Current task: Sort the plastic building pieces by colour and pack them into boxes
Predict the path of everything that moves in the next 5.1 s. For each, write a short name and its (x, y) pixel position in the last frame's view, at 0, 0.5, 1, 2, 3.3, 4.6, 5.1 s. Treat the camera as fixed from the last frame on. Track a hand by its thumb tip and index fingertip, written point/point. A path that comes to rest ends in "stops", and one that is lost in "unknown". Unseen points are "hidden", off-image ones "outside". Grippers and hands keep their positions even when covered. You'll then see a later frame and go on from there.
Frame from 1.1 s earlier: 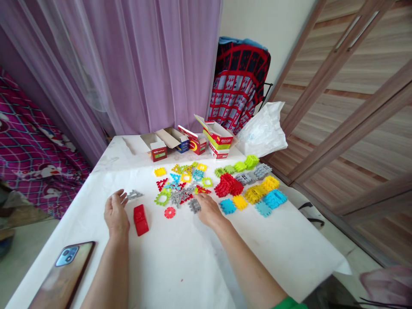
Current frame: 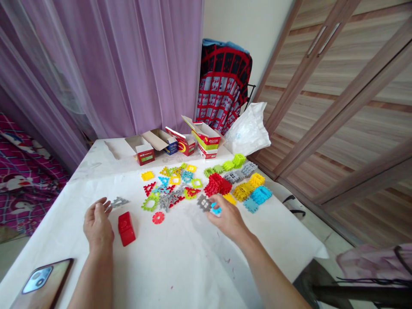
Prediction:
grey square piece: (204, 203) (235, 175) (231, 176) hidden hidden hidden hidden
grey triangle piece: (120, 203) (120, 202) (118, 203) (134, 194) stops
grey triangle piece: hidden hidden hidden (166, 205) (187, 205) (187, 208) (187, 208)
grey triangle piece: hidden hidden hidden hidden hidden (158, 204) (178, 196)
left hand: (101, 202)/(104, 202) (103, 202)/(105, 201) (99, 204)/(103, 202) (96, 201)/(112, 197) (102, 199)/(115, 197) stops
right hand: (208, 211)/(208, 200) (236, 178)/(238, 172) (234, 177)/(236, 170) (177, 215)/(171, 214) (192, 207)/(193, 200) (164, 207)/(156, 206) (176, 200)/(174, 199)

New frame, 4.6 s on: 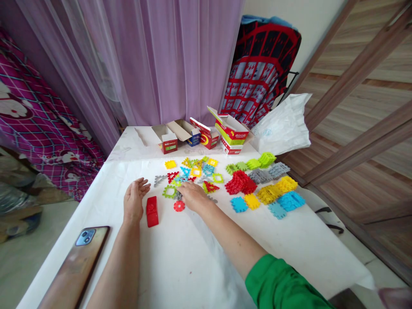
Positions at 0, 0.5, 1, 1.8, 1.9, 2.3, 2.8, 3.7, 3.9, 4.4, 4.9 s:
grey triangle piece: (180, 192) (199, 187) (208, 214) (206, 201) (207, 200) (209, 200) hidden hidden hidden hidden hidden
grey triangle piece: hidden (181, 193) (181, 193) (181, 193) (181, 193) (181, 193) (182, 193) (190, 190) (190, 193) (211, 199) (209, 201)
right hand: (185, 196)/(178, 194) (198, 191)/(195, 190) (218, 210)/(213, 205) (211, 202)/(209, 201) (211, 202)/(208, 202) (214, 201)/(213, 202) (189, 195)/(187, 196) (197, 191)/(192, 192) (193, 193)/(191, 194) (215, 197)/(214, 197) (216, 202)/(214, 203)

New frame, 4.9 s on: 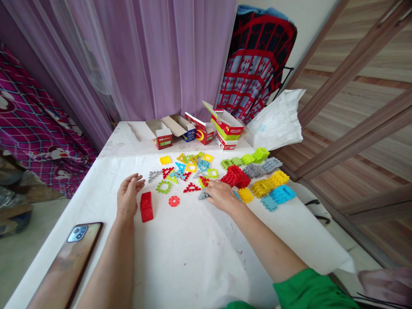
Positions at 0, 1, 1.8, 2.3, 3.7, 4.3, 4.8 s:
red triangle piece: (205, 181) (204, 181) (196, 180) (199, 183) (198, 185) (198, 185) hidden
lime green square frame piece: (203, 184) (203, 184) (191, 181) (193, 180) (189, 171) stops
right hand: (210, 196)/(209, 197) (208, 185)/(206, 183) (195, 186)/(196, 177) (199, 179)/(200, 176) (211, 181)/(208, 179) (202, 187)/(199, 188) (185, 193)/(185, 192)

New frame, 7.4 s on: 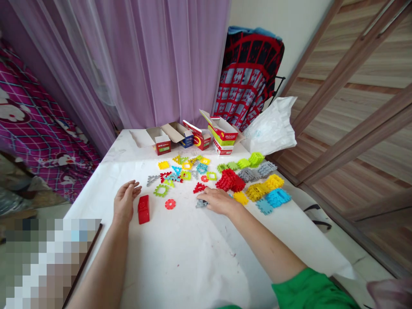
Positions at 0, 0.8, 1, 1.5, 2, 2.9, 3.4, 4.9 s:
pale blue triangle piece: hidden hidden hidden hidden (168, 184) (185, 186) (190, 191) (190, 191)
bright blue triangle piece: (177, 171) (177, 171) (177, 171) (177, 171) (177, 171) (177, 171) (177, 171) (172, 205)
left hand: (133, 184)/(134, 183) (132, 198)/(132, 196) (131, 197)/(132, 196) (133, 199)/(133, 197) (139, 193)/(138, 190) (179, 189)/(178, 187) (178, 179)/(179, 179) (170, 201)/(171, 204)
right hand: (208, 205)/(198, 201) (189, 224)/(188, 224) (184, 219)/(186, 219) (185, 219)/(186, 221) (187, 217)/(185, 220) (200, 202)/(195, 203) (200, 202)/(194, 204) (199, 206)/(193, 208)

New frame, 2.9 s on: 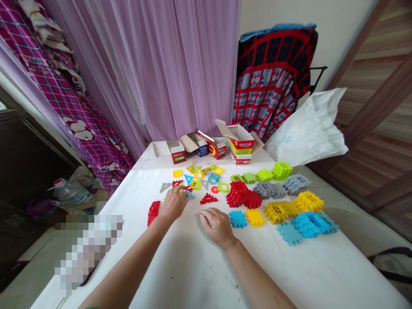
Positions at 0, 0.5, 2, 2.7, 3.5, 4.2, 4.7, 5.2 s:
bright blue triangle piece: (189, 179) (189, 179) (176, 213) (185, 217) (179, 216) (192, 211) stops
left hand: (187, 198)/(188, 196) (187, 188)/(189, 188) (176, 208)/(178, 211) (186, 219)/(184, 218) (178, 222)/(177, 223) (188, 219)/(189, 216) (187, 217)/(189, 215) (191, 205)/(192, 199)

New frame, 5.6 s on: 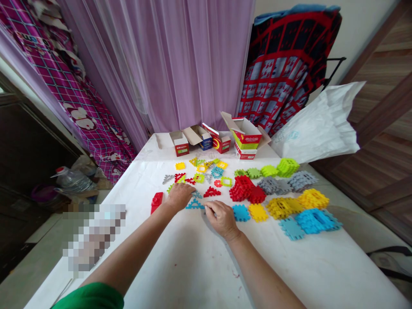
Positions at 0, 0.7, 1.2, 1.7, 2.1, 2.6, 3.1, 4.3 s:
red triangle piece: (191, 181) (191, 181) (191, 181) (188, 189) (191, 183) (217, 190) stops
left hand: (193, 194)/(196, 192) (178, 180)/(175, 176) (182, 183)/(179, 179) (183, 188)/(192, 190) (184, 186)/(189, 188) (215, 192)/(210, 192) (214, 194)/(212, 192) (192, 182)/(191, 180)
right hand: (208, 206)/(202, 205) (208, 207)/(202, 206) (207, 207)/(202, 207) (207, 207)/(202, 206) (209, 206)/(203, 206) (234, 193)/(228, 190) (234, 192)/(228, 190) (231, 194)/(225, 192)

